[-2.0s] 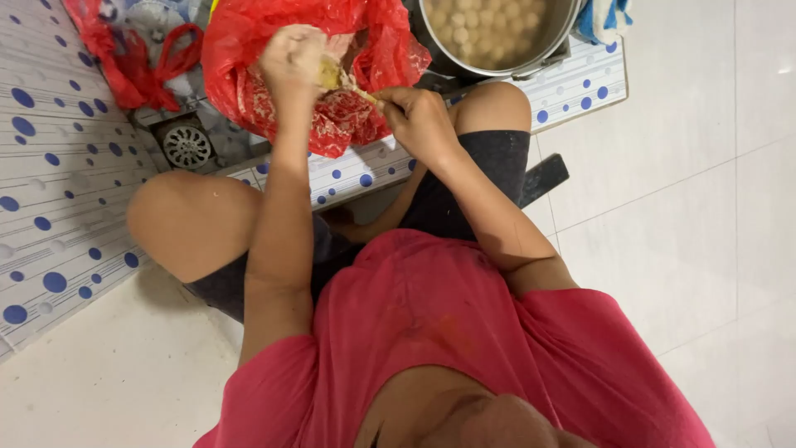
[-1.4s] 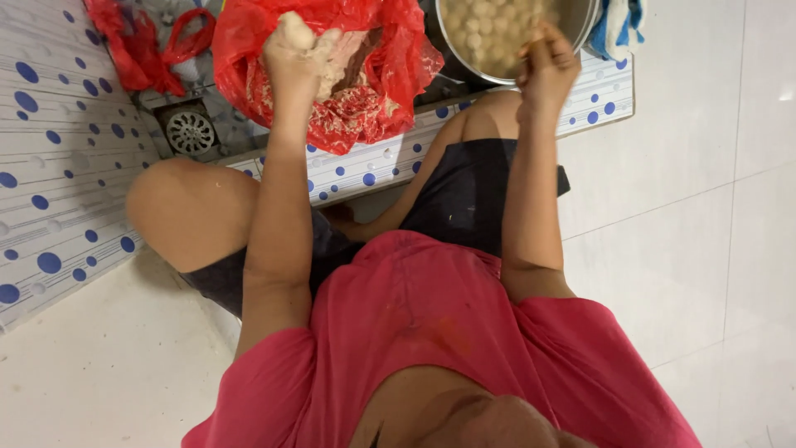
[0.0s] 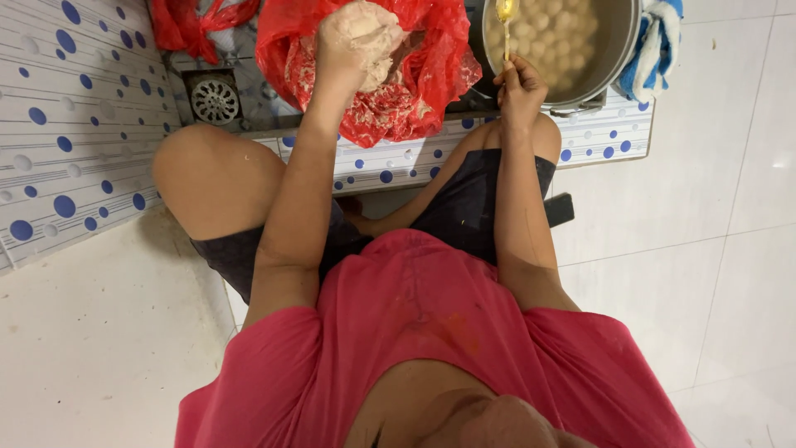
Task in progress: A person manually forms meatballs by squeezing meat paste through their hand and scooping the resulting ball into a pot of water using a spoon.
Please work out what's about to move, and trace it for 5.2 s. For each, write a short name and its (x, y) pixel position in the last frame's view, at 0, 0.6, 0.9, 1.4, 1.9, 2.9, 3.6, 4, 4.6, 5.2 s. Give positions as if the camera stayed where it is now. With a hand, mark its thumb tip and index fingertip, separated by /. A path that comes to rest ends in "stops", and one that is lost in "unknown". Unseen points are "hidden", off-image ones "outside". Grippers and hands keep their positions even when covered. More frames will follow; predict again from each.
gold spoon: (506, 27) (506, 30) (506, 30) (510, 26) (446, 27) (411, 66) (553, 89) (554, 72) (427, 79) (429, 80)
handful of meat paste: (371, 37) (364, 43) (369, 38) (365, 41) (374, 43) (370, 44) (366, 48) (365, 46) (376, 54) (395, 44)
pale meatball: hidden hidden hidden hidden hidden (384, 47) (536, 79) hidden hidden hidden
left hand: (395, 35)/(387, 22) (367, 10)/(380, 34) (396, 40)/(380, 12) (363, 31)/(373, 12) (400, 44)/(382, 26) (387, 54)/(386, 36) (383, 48)/(369, 52) (384, 45)/(374, 45) (373, 16)/(364, 7) (411, 49)/(415, 28)
right hand: (509, 63)/(508, 53) (510, 63)/(508, 54) (510, 64)/(509, 54) (514, 62)/(513, 50) (475, 61)/(468, 42) (443, 94)/(434, 86) (568, 107)/(567, 102) (573, 99)/(570, 90) (459, 105)/(448, 94) (450, 99)/(441, 87)

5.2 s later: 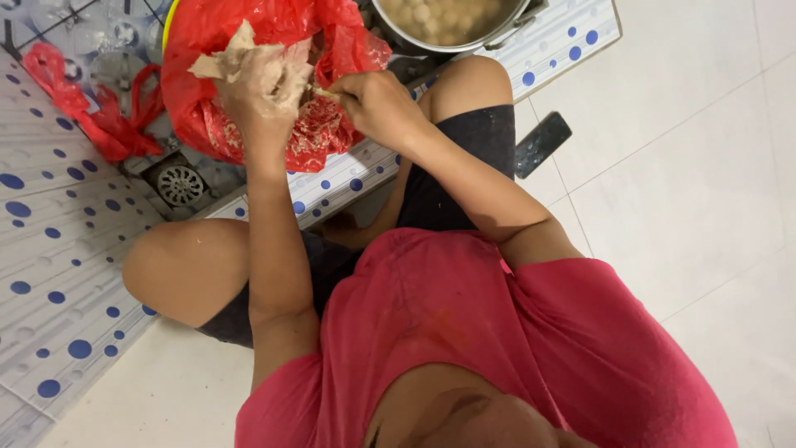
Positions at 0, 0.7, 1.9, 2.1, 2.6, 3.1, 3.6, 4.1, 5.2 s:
gold spoon: (318, 91) (379, 22) (383, 8) (383, 6) (380, 7) (380, 7) (381, 6) (380, 8) (272, 74)
handful of meat paste: (271, 72) (226, 92) (247, 90) (246, 98) (253, 94) (247, 94) (249, 96) (246, 92) (259, 101)
left hand: (291, 68)/(279, 48) (231, 61)/(218, 81) (270, 65)/(246, 70) (235, 75)/(252, 82) (262, 74)/(247, 77) (261, 74)/(236, 51) (268, 75)/(252, 80) (272, 81)/(244, 61) (278, 84)/(251, 87)
right hand: (348, 99)/(335, 91) (403, 47)/(397, 40) (408, 31)/(403, 24) (407, 30)/(402, 25) (406, 33)/(400, 27) (406, 34)/(402, 27) (406, 34)/(401, 26) (404, 35)/(400, 27) (324, 85)/(298, 77)

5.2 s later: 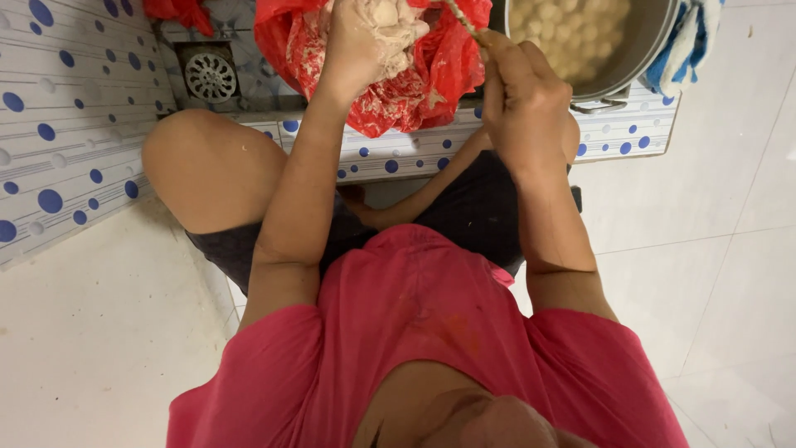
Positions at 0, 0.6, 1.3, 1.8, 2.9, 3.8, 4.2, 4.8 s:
gold spoon: (458, 14) (419, 28) (582, 46) (577, 74) (435, 64) (487, 24) (497, 24) (508, 8)
handful of meat paste: (391, 30) (381, 29) (383, 18) (381, 15) (389, 19) (351, 15) (360, 16) (358, 7)
pale meatball: hidden (384, 11) (570, 22) hidden hidden hidden hidden hidden
left hand: (419, 25)/(393, 12) (401, 21)/(394, 7) (401, 18)/(387, 20) (395, 19)/(384, 20) outside outside/(353, 6) outside outside
right hand: (493, 52)/(483, 30) (455, 63)/(450, 44) (597, 73)/(595, 61) (597, 93)/(593, 94) (458, 87)/(452, 83) (497, 57)/(493, 46) (501, 41)/(501, 31) (515, 38)/(512, 29)

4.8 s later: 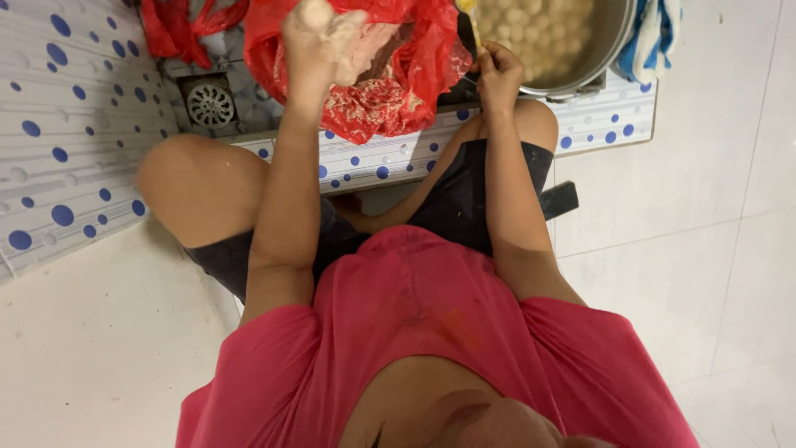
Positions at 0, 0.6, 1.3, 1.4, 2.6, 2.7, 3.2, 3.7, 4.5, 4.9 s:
gold spoon: (473, 22) (468, 19) (468, 20) (468, 21) (468, 23) (470, 24) (447, 32) (389, 43) (431, 67) (563, 47)
handful of meat paste: (330, 35) (341, 37) (345, 43) (345, 42) (344, 46) (345, 47) (354, 53) (356, 53) (343, 54) (347, 49)
left hand: (354, 20)/(338, 7) (351, 30)/(349, 20) (361, 25)/(339, 4) (358, 26)/outside (365, 33)/(339, 16) (374, 30)/(323, 53) (379, 42)/(365, 51) (376, 40)/(380, 42) (355, 43)/(349, 42) (361, 49)/(346, 53)
right hand: (483, 49)/(479, 41) (480, 51)/(476, 42) (480, 50)/(477, 42) (481, 49)/(476, 42) (479, 52)/(475, 44) (481, 53)/(479, 46) (465, 51)/(457, 34) (420, 64)/(407, 42) (457, 88)/(451, 84) (569, 55)/(563, 46)

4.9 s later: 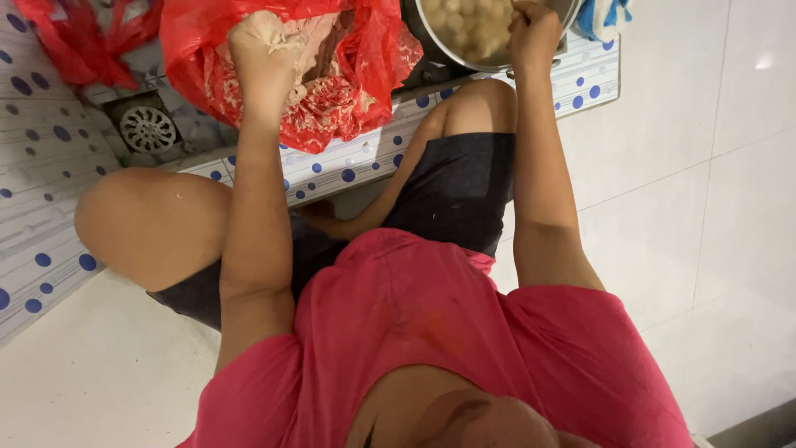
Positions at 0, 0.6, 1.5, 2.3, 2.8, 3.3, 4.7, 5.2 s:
gold spoon: (514, 6) (369, 62) (375, 67) (428, 16) (423, 9) stops
left hand: (293, 40)/(277, 46) (281, 13)/outside (271, 12)/outside (281, 35)/(275, 7) (284, 30)/outside (274, 13)/(278, 9) unknown
right hand: (521, 15)/(513, 5) (405, 86)/(396, 73) (413, 83)/(404, 76) (437, 30)/(432, 19) stops

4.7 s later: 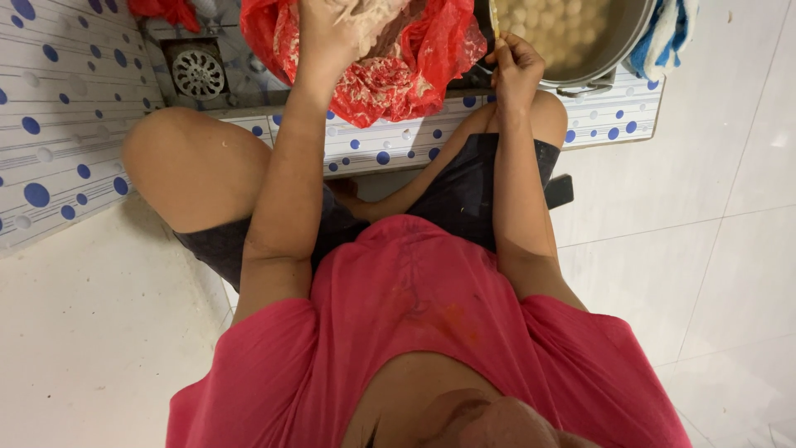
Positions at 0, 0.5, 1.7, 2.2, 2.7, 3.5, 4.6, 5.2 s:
gold spoon: (494, 17) (494, 17) (435, 10) (408, 35) (472, 39) (569, 54) (439, 88) (469, 24)
handful of meat paste: hidden (363, 21) (373, 30) (369, 32) (366, 24) (366, 17) (380, 15) outside
pale meatball: hidden hidden hidden (373, 15) (447, 14) hidden hidden hidden
right hand: (502, 41)/(500, 31) (502, 41)/(500, 31) (464, 40)/(450, 10) (440, 67)/(430, 48) (496, 71)/(491, 56) (580, 65)/(577, 50) (476, 112)/(467, 107) (488, 62)/(479, 54)

